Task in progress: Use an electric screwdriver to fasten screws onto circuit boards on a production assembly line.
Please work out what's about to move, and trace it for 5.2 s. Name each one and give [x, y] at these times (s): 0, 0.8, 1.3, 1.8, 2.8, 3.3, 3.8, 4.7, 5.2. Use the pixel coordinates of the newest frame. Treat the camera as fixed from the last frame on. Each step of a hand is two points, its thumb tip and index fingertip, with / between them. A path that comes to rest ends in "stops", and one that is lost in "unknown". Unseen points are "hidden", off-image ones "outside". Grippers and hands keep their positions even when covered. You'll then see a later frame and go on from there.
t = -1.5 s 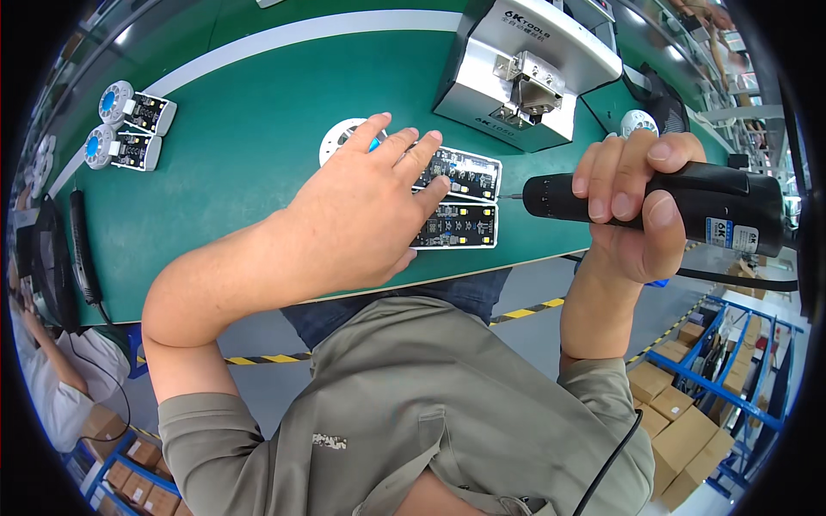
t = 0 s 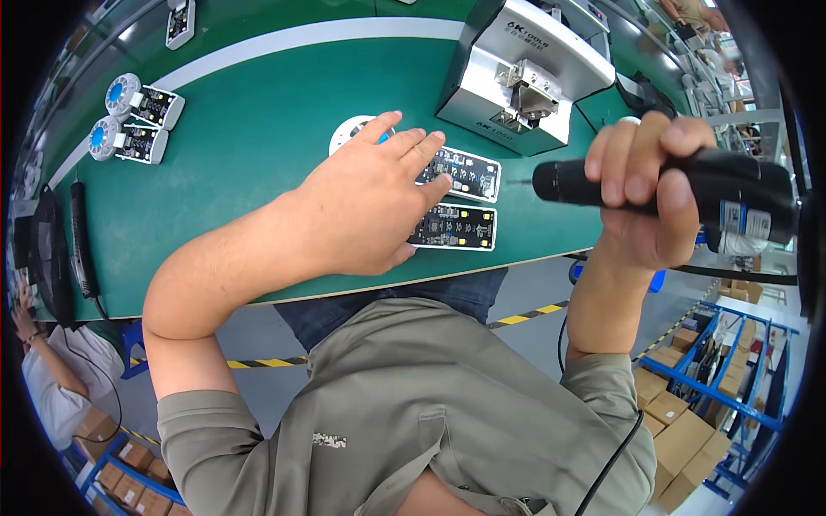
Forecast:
black electric screwdriver: [663, 191] [631, 208] [663, 191] [676, 130] [623, 273] [689, 226] [677, 122] [566, 71] [696, 140]
left hand: [400, 231]/[438, 175] [404, 229]/[433, 174] [404, 230]/[434, 175] [405, 230]/[436, 176] [406, 227]/[431, 173] [407, 230]/[431, 175] [390, 228]/[413, 165] stops
right hand: [675, 192]/[673, 135] [623, 220]/[628, 176] [670, 185]/[669, 141] [669, 120]/[666, 69] [600, 314]/[625, 267] [704, 221]/[719, 181] [669, 110]/[669, 69] [507, 62]/[498, 24] [700, 123]/[709, 94]

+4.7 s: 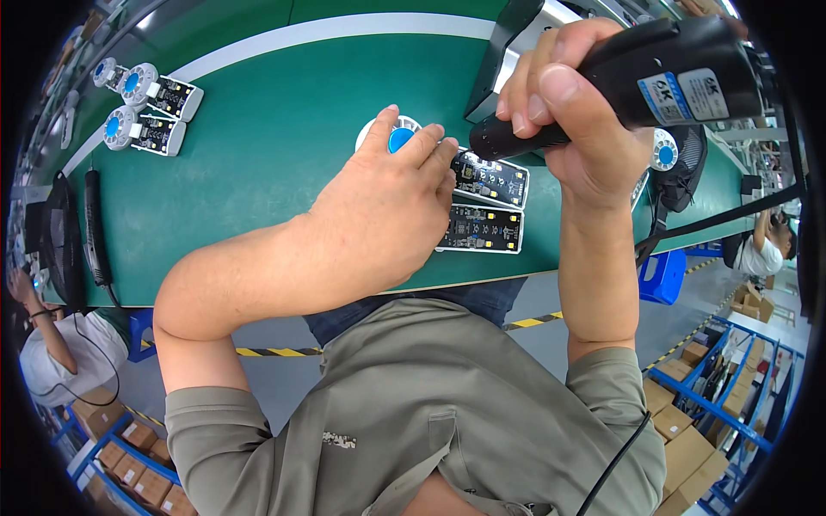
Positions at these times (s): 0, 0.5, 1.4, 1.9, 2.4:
black electric screwdriver: [609, 90] [730, 173] [640, 164] [621, 170] [639, 197]
right hand: [549, 76]/[541, 34] [734, 156]/[747, 128] [585, 153]/[592, 93] [570, 165]/[584, 109] [616, 193]/[639, 136]

